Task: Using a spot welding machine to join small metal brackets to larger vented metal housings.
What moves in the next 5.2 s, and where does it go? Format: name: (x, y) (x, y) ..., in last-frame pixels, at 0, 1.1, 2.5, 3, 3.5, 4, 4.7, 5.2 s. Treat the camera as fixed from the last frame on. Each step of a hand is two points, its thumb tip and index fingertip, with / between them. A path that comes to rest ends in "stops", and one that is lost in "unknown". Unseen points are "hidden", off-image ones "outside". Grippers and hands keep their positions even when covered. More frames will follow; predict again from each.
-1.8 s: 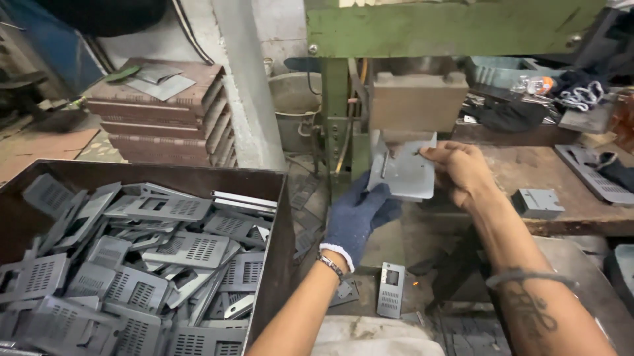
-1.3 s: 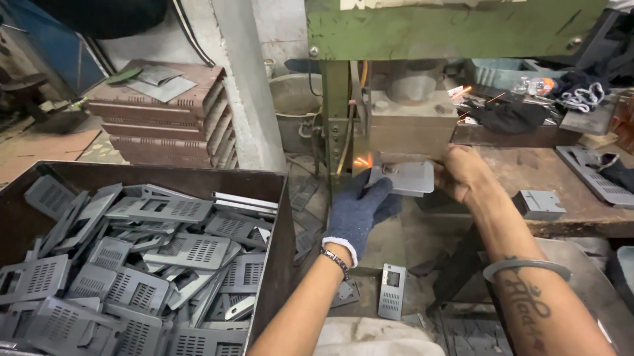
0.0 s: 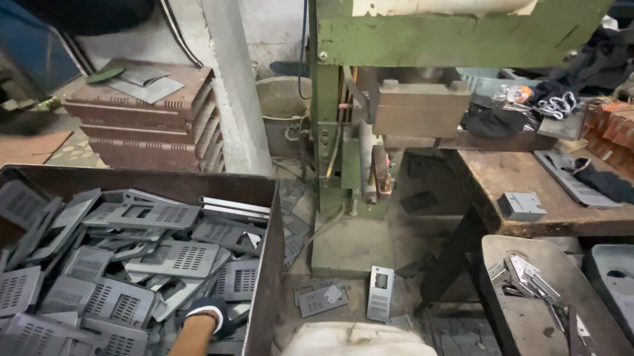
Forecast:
grey vented metal housing: hidden (208, 303) (335, 258) (336, 270) (340, 271) (355, 270) (361, 266) (366, 217)
small metal hinge bracket: hidden hidden (439, 245) (406, 252) (411, 246) (373, 239) (381, 243) (395, 225)
left hand: (217, 255)/(209, 250) (191, 220)/(197, 212) (328, 225)/(335, 215) (329, 239)/(342, 222) (335, 237)/(345, 229) (360, 225)/(354, 219) (374, 222)/(365, 211) (387, 248)/(392, 250)

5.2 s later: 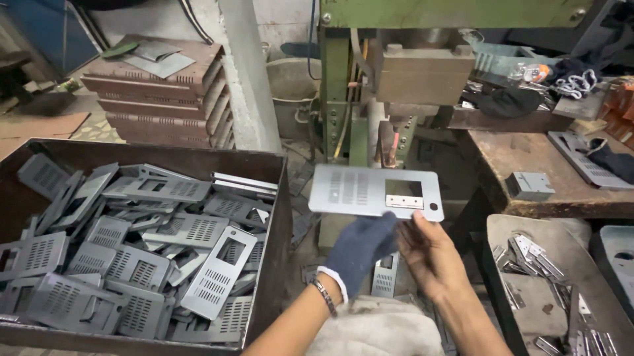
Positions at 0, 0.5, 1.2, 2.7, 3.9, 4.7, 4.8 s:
grey vented metal housing: (374, 193) (367, 177) (369, 153) (381, 135) (363, 134) (349, 223) (352, 261)
small metal hinge bracket: (404, 202) (396, 196) (401, 168) (409, 144) hidden hidden hidden
left hand: (395, 223)/(400, 226) (364, 203)/(366, 197) (369, 175)/(367, 167) (351, 143)/(350, 141) (338, 139)/(337, 135) (328, 217)/(335, 213) (333, 253)/(338, 248)
right hand: (419, 215)/(414, 209) (428, 210)/(426, 210) (433, 174)/(435, 180) (442, 149)/(442, 153) (426, 147)/(424, 152) (527, 187)/(568, 189) (522, 189)/(562, 193)

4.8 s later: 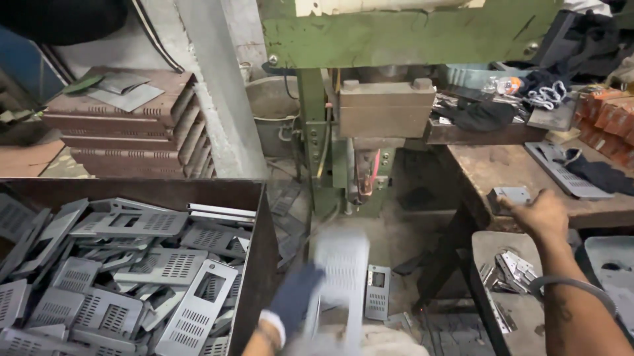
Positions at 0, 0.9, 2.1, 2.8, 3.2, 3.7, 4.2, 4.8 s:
grey vented metal housing: (337, 287) hidden (390, 246) (389, 239) (391, 240) (394, 236) (398, 179) (391, 178)
small metal hinge bracket: hidden hidden (363, 255) (359, 243) (361, 243) (363, 240) (365, 178) (366, 174)
small flat grey cover plate: hidden (513, 187) (383, 265) (376, 256) (379, 256) (381, 253) (386, 189) (379, 185)
right hand: (500, 201)/(539, 203) (507, 193)/(536, 195) (404, 251)/(403, 247) (397, 251)/(398, 246) (401, 252)/(401, 246) (402, 250)/(403, 243) (411, 180)/(408, 176) (403, 170)/(398, 167)

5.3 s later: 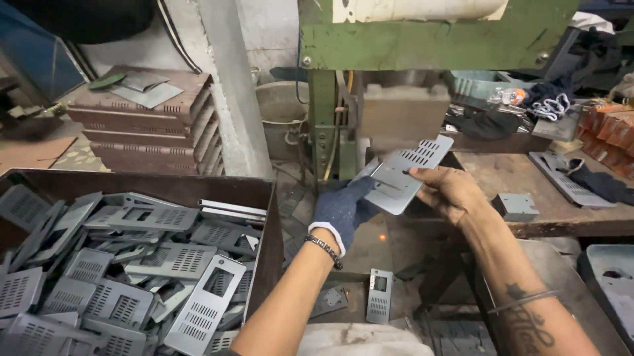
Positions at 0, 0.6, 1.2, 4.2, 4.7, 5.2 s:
grey vented metal housing: (205, 306) (205, 306) (205, 306) (283, 277) (353, 282) (348, 281)
left hand: (367, 182)/(369, 178) (356, 183)/(355, 178) (359, 177)/(361, 173) (271, 233)/(293, 247) (342, 239)/(344, 261) (344, 242)/(342, 255)
right hand: (415, 170)/(413, 167) (415, 167)/(414, 164) (420, 162)/(420, 162) (542, 275)/(550, 284) (371, 257)/(366, 249) (386, 255)/(372, 246)

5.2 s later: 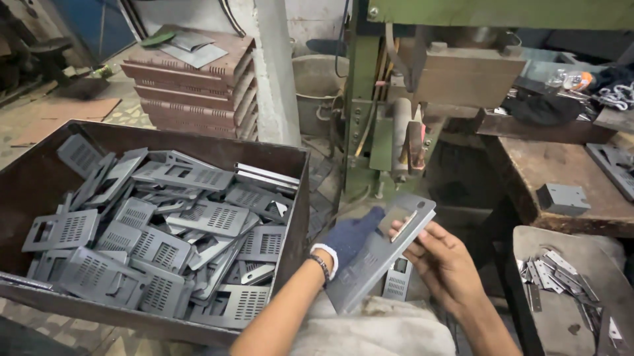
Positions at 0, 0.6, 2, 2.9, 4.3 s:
grey vented metal housing: (381, 252) (385, 202) (385, 172) (401, 136) (397, 131)
small metal hinge bracket: (402, 227) (415, 209) (415, 187) (432, 146) (422, 143)
left hand: (378, 216)/(373, 230) (400, 240)/(404, 239) (388, 198)/(387, 187) (384, 143)/(385, 143) (368, 141)/(367, 140)
right hand: (422, 231)/(407, 222) (433, 219)/(423, 211) (451, 203)/(448, 204) (464, 152)/(461, 157) (460, 153)/(459, 157)

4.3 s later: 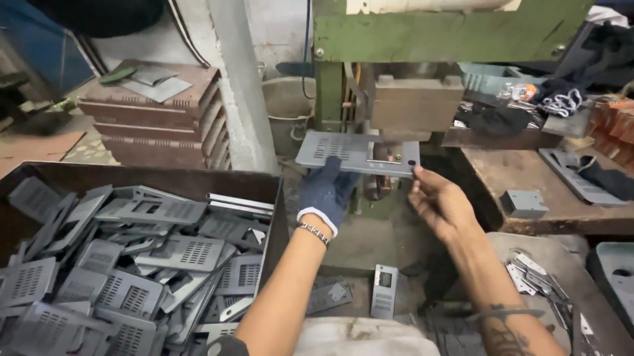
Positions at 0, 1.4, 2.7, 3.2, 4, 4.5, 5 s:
grey vented metal housing: (359, 154) (364, 324) hidden hidden (377, 241) (384, 255) (382, 256)
small metal hinge bracket: (384, 162) hidden hidden hidden (358, 249) (359, 265) (356, 263)
small flat grey cover plate: hidden hidden hidden (525, 199) (377, 258) (379, 275) (375, 274)
left hand: (333, 164)/(332, 163) (345, 325)/(347, 313) unknown

